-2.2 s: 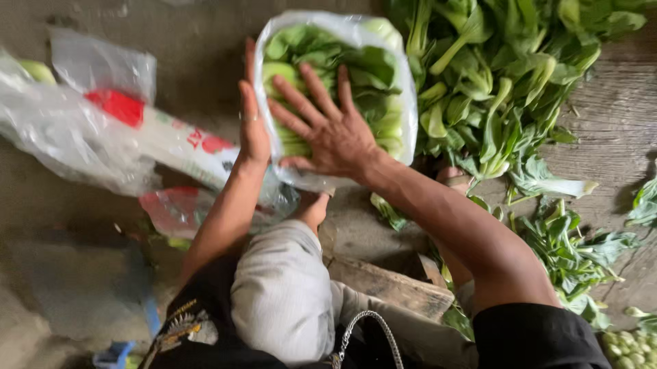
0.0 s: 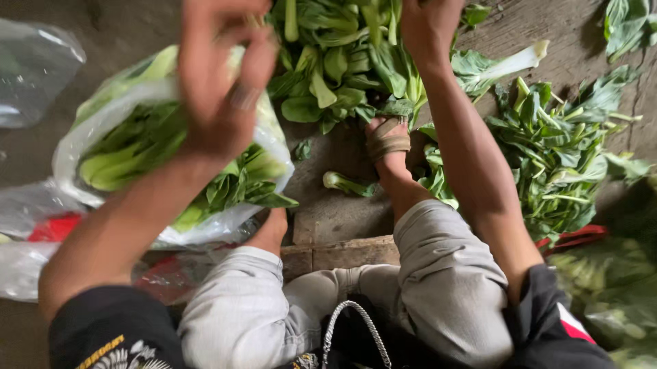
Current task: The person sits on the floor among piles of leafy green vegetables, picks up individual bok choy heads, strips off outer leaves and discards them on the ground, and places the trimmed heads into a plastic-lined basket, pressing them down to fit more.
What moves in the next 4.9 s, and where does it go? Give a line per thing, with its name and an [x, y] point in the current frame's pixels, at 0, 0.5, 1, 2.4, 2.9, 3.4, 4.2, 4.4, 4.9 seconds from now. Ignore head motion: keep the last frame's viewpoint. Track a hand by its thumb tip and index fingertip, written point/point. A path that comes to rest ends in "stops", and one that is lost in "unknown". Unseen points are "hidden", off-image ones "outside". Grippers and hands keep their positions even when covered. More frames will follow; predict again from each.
clear plastic bag of bok choy: [164, 149] [164, 149] [164, 149] [164, 149] [164, 149] [164, 149] [164, 149] [164, 149] [184, 138]
bunch of four bok choy heads: hidden [259, 31] [270, 37] [313, 84] [316, 85] [330, 62] [227, 163] [237, 148] [257, 123]
left hand: [277, 65]/[253, 19] [285, 56]/[283, 20] [316, 41]/[307, 10] [346, 104]/[325, 58] [344, 113]/[319, 37] [353, 95]/[328, 27] [246, 202]/[234, 150] [224, 185]/[209, 137] [266, 145]/[235, 91]

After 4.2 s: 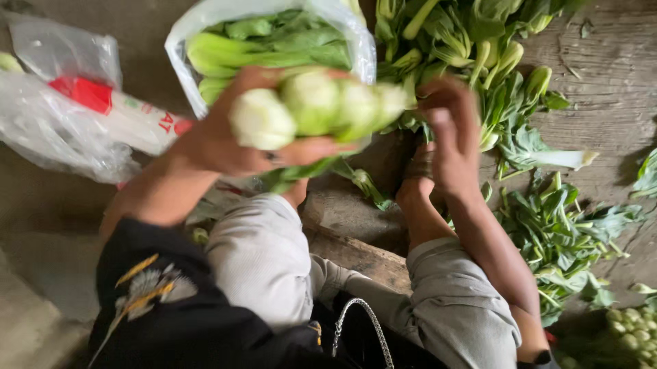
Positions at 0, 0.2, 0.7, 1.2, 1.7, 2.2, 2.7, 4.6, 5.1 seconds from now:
clear plastic bag of bok choy: [269, 59] [269, 59] [281, 68] [281, 68] [270, 59] [272, 61] [270, 66] [279, 73] [279, 73]
bunch of four bok choy heads: [308, 111] [306, 105] [326, 95] [322, 94] [299, 89] [319, 86] [321, 83] [349, 109] [349, 109]
left hand: [345, 147]/[366, 96] [295, 129]/[315, 78] [331, 118]/[343, 54] [344, 125]/[358, 94] [340, 103]/[343, 85] [337, 113]/[342, 88] [342, 107]/[351, 85] [427, 9]/outside [409, 5]/outside
right hand: [431, 109]/[442, 75] [371, 118]/[385, 83] [382, 101]/[379, 87] [376, 101]/[372, 89] [342, 117]/[350, 92] [363, 109]/[367, 92] [368, 101]/[372, 87] [612, 60]/[608, 64] [406, 125]/[462, 63]

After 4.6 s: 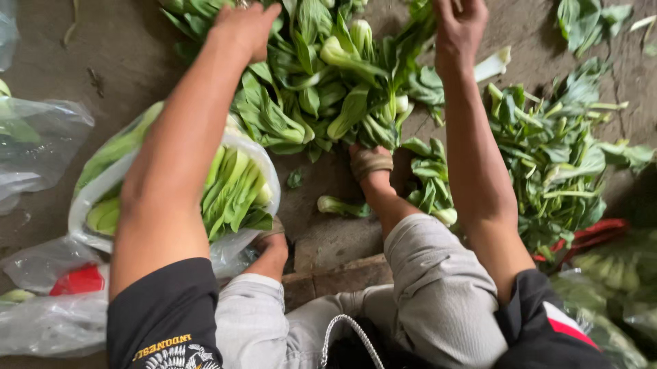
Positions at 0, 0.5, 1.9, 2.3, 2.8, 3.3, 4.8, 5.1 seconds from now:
small bunch of bok choy heads: hidden hidden [306, 116] [318, 123] [277, 138] [211, 129] [91, 171] [73, 276]
pair of plump bok choy heads: hidden hidden hidden hidden hidden [341, 126] [284, 179] [229, 130]
left hand: [266, 50]/[287, 2] [251, 58]/outside [322, 139]/[292, 78] [342, 150]/[299, 83] [286, 147]/[270, 97] [223, 116]/[204, 82] [106, 170]/[58, 141] [154, 269]/[20, 242]
right hand: outside [328, 137]/[328, 65] [369, 149]/[372, 74] [338, 143]/[333, 97] [376, 129]/[378, 89] [361, 142]/[336, 123] [294, 181]/[282, 128] [225, 153]/[216, 79]

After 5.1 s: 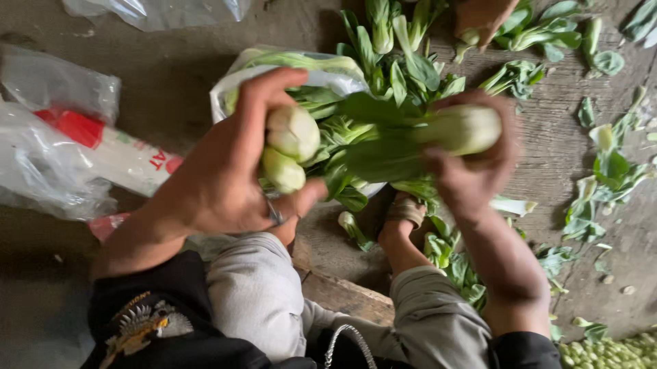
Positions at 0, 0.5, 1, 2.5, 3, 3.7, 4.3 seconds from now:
small bunch of bok choy heads: [291, 146] [367, 168] [322, 114] [303, 96] hidden hidden hidden
pair of plump bok choy heads: [441, 133] [487, 165] [418, 78] [408, 121] [346, 101] [347, 90] [355, 88]
left hand: [310, 184]/[293, 92] [392, 174]/[398, 118] [312, 124]/[336, 107] [394, 159]/[390, 74] [317, 116]/[346, 89] [325, 71]/[343, 59] [374, 119]/[375, 87]
right hand: [427, 145]/[464, 99] [485, 163]/[514, 137] [354, 81]/[357, 68] [399, 145]/[419, 94] [370, 92]/[378, 70] [382, 82]/[387, 75] [402, 77]/[404, 74]

